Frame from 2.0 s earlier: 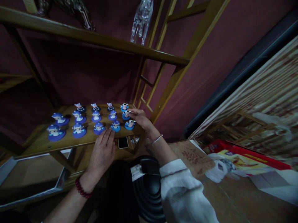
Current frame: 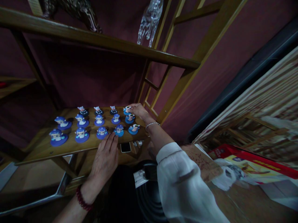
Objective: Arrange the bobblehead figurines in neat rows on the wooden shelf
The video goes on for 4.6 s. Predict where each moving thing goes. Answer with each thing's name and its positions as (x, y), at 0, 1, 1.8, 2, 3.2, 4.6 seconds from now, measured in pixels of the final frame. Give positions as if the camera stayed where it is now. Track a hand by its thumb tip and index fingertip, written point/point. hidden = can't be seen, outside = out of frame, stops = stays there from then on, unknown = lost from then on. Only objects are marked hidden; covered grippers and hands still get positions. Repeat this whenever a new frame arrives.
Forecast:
right hand: (126, 112)/(126, 108) (132, 107)/(130, 104) (132, 133)/(137, 124) (131, 133)/(137, 124) (131, 130)/(134, 127) (130, 130)/(134, 125)

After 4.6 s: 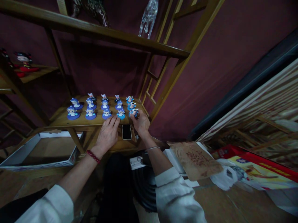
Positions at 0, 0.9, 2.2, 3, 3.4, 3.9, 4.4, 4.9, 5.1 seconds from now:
right hand: (131, 114)/(135, 111) (131, 115)/(136, 111) (131, 114)/(134, 110) (137, 107)/(137, 102) (136, 100)/(134, 98) (131, 99)/(130, 94) (130, 101)/(128, 97) stops

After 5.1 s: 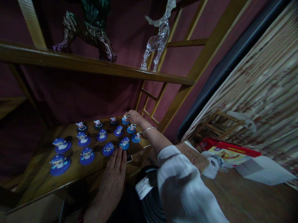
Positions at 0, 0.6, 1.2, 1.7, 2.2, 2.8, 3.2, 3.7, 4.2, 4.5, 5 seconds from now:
right hand: (125, 121)/(122, 117) (129, 120)/(127, 116) (132, 131)/(126, 126) (131, 130)/(126, 127) (130, 130)/(126, 126) (135, 126)/(131, 123) (136, 139)/(133, 131) (134, 143)/(132, 134) (134, 144)/(132, 135) stops

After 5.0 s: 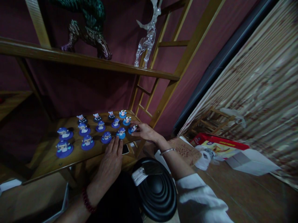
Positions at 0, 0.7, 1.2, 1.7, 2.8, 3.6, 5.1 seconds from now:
right hand: (131, 135)/(128, 125) (129, 141)/(124, 139) (127, 142)/(123, 141) stops

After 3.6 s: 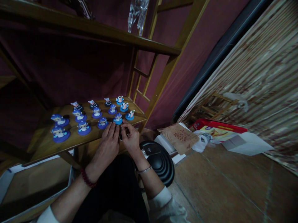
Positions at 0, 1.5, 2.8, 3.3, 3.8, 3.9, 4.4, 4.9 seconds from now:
left hand: (116, 139)/(119, 127) (116, 139)/(119, 127) (116, 138)/(119, 127) (116, 139)/(120, 127) (113, 144)/(114, 132) (110, 146)/(110, 133) (100, 142)/(100, 131) (100, 139)/(101, 130)
right hand: (123, 128)/(120, 127) (123, 128)/(120, 127) (123, 128)/(120, 127) (123, 128)/(120, 127) (123, 131)/(120, 128) (122, 132)/(118, 129) (111, 133)/(105, 132) (110, 133)/(103, 132)

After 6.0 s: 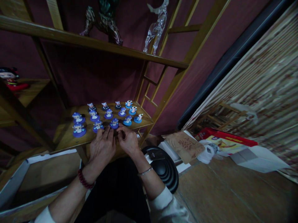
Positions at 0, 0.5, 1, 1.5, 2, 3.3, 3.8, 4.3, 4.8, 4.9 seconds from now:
left hand: (113, 137)/(112, 128) (114, 137)/(112, 129) (113, 137)/(113, 129) (113, 137)/(112, 129) (113, 138)/(113, 129) (111, 139)/(112, 129) (111, 140)/(112, 130) (94, 146)/(97, 138) (78, 140)/(68, 127) (78, 136)/(65, 122)
right hand: (120, 133)/(115, 131) (120, 133)/(115, 131) (120, 134)/(115, 131) (120, 133)/(116, 131) (120, 133)/(115, 131) (120, 132)/(115, 130) (119, 132)/(115, 130) (116, 135)/(111, 132) (100, 139)/(94, 136) (101, 139)/(95, 136)

